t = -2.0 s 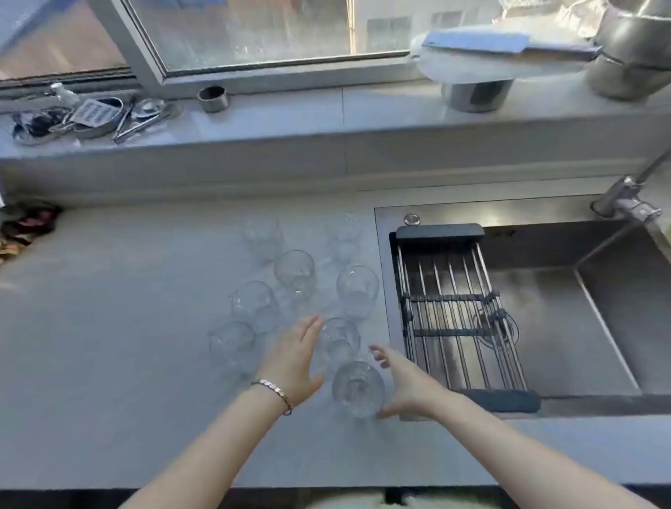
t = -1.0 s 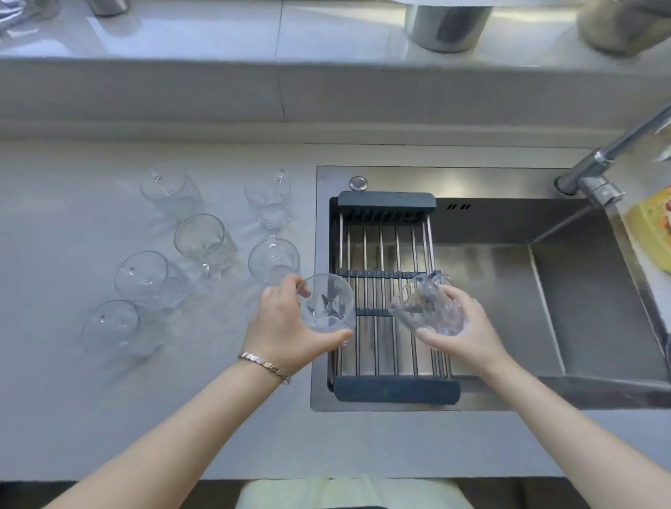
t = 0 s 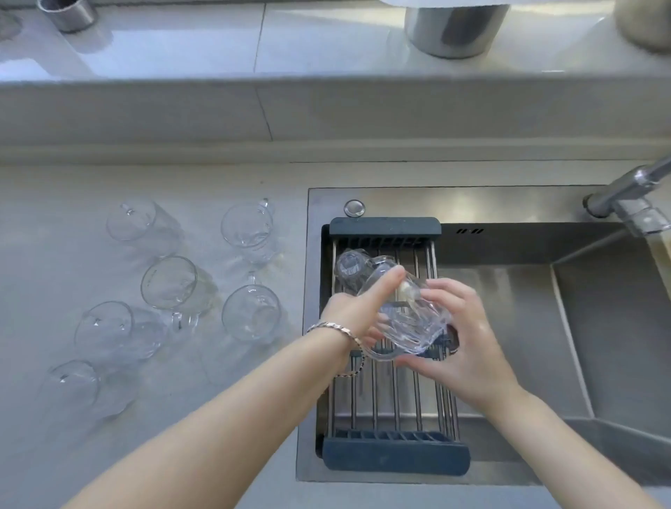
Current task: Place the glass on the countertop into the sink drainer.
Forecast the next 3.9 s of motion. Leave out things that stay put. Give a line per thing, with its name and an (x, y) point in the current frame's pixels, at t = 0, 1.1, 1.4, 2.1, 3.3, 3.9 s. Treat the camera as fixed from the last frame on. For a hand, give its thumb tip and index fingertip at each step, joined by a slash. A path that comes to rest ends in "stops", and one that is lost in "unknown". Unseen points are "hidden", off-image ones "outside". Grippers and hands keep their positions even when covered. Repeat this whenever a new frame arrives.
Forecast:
clear glass mug: (405, 311) (409, 264) stops
clear glass mug: (253, 314) (253, 314) (258, 316) (389, 332) (357, 302) (357, 302)
clear glass mug: (176, 285) (176, 285) (176, 285) (265, 343) (419, 342) (401, 304)
left hand: (403, 273)/(388, 311) (320, 314)/(329, 275) (212, 289)/(161, 235) (279, 365)/(255, 297) (360, 343)/(344, 320) (237, 338)/(239, 325)
right hand: (395, 363)/(408, 293) (365, 327)/(364, 297) (252, 360)/(278, 291) (363, 331)/(397, 308) (419, 367)/(408, 314) (389, 317)/(376, 281)

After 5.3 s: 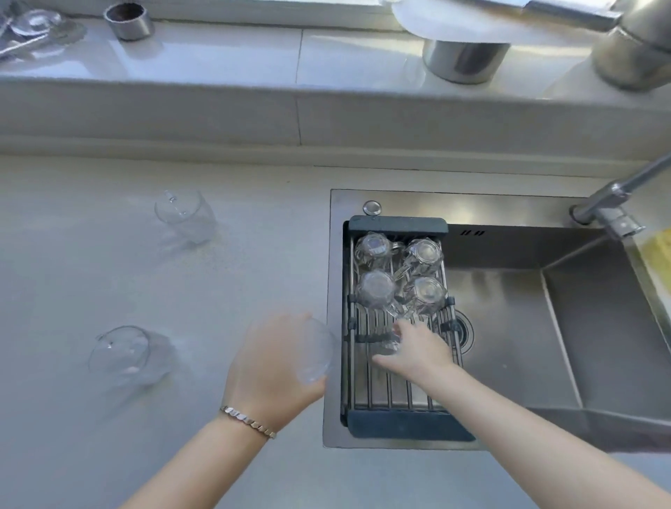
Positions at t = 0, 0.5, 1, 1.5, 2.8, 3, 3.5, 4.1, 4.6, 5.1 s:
clear glass mug: (392, 341) (378, 334) (393, 323) (380, 338) hidden hidden (378, 331) stops
clear glass mug: (312, 349) (303, 357) (449, 345) (430, 340) (431, 332) stops
clear glass mug: (186, 215) (186, 215) (186, 215) (186, 215) (189, 211) (194, 224) (424, 369) (393, 388) (383, 387) (398, 396)
clear glass mug: (131, 356) (131, 356) (131, 356) (131, 356) (139, 285) (142, 289) (277, 346) (318, 400) (322, 394) (477, 388)
left hand: (322, 384)/(309, 322) (320, 387)/(303, 324) (424, 312)/(403, 299) (370, 344)/(386, 317) (150, 297)/(124, 266) (158, 302)/(136, 267) (291, 366)/(273, 306) (339, 419)/(314, 351) (344, 411)/(317, 345) (429, 356)/(414, 350)
right hand: (373, 354)/(395, 327) (372, 353)/(382, 308) (438, 374)/(450, 315) (429, 358)/(431, 316) (170, 239)/(209, 200) (179, 249)/(212, 220) (406, 393)/(436, 352) (390, 407)/(391, 356) (381, 406)/(386, 355) (476, 421)/(485, 362)

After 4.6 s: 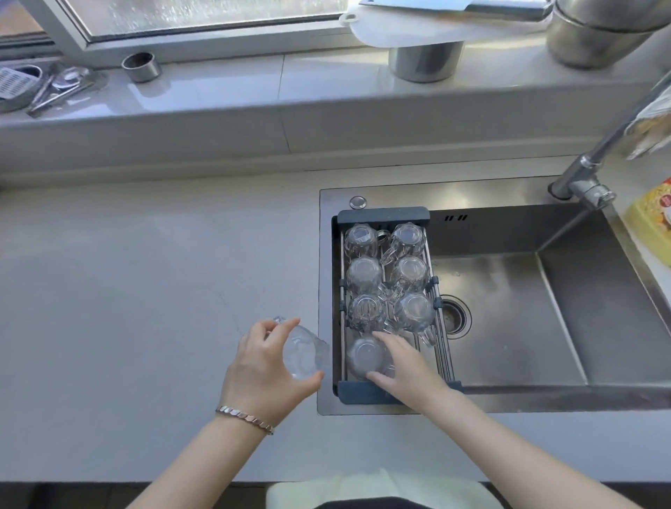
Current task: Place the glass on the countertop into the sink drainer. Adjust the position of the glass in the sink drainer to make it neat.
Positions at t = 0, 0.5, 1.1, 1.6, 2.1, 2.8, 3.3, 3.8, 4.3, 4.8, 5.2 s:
clear glass mug: (407, 240) (407, 240) (407, 240) (407, 240) (401, 242) (420, 218) (400, 236) stops
clear glass mug: (410, 274) (410, 274) (410, 274) (410, 274) (410, 274) (410, 274) (410, 274) (410, 274) (401, 277) (426, 244) (417, 262)
clear glass mug: (304, 354) (441, 340) (409, 352) stops
left hand: (322, 366)/(298, 312) (400, 318)/(391, 318) (371, 366)/(381, 339) (369, 353)/(376, 331) (363, 242)/(370, 213) (361, 246)/(370, 219) (364, 246)/(370, 220) (362, 247)/(368, 221) (354, 278)/(386, 261) (363, 283)/(379, 254) (379, 281)/(361, 257)
right hand: (366, 372)/(370, 329) (440, 368)/(444, 315) (395, 368)/(395, 320) (406, 360)/(398, 326) (411, 245)/(387, 227) (411, 229)/(422, 201) (385, 229)/(408, 243) (391, 243)/(410, 229) (391, 286)/(391, 252) (425, 258)/(428, 219) (436, 269)/(399, 256)

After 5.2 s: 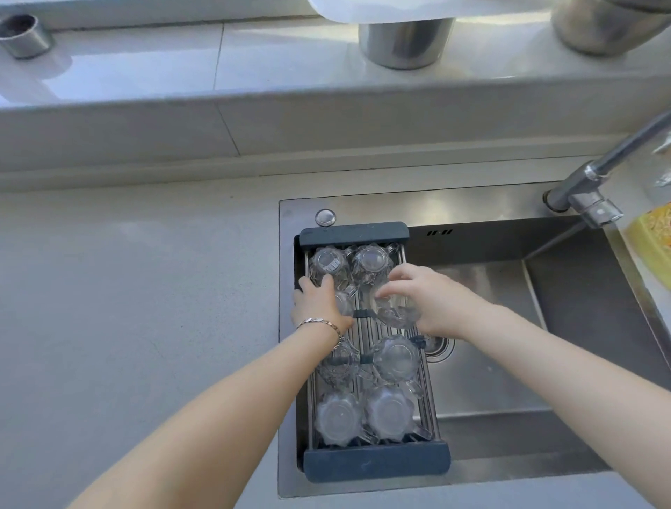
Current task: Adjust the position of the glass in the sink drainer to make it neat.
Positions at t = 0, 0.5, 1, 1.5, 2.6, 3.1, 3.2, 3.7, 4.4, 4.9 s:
clear glass mug: (396, 303) (375, 308) (375, 300) (378, 306) stops
clear glass mug: (390, 410) (390, 410) (390, 410) (390, 410) (390, 410) (390, 410) (390, 410) (388, 407) (448, 422) (386, 409)
left hand: (352, 319)/(330, 288) (346, 328)/(324, 294) (345, 323)/(320, 291) (334, 346)/(356, 309) (351, 373)/(335, 336) (352, 370)/(336, 331) (353, 370)/(335, 328) (323, 431)/(354, 383) (351, 439)/(342, 388) (351, 430)/(341, 386)
right hand: (419, 313)/(375, 296) (402, 337)/(379, 338) (358, 315)/(382, 281) (398, 321)/(414, 298) (398, 363)/(361, 344) (369, 372)/(399, 334) (369, 374)/(403, 336) (365, 430)/(390, 382) (448, 466)/(448, 394) (404, 426)/(375, 384)

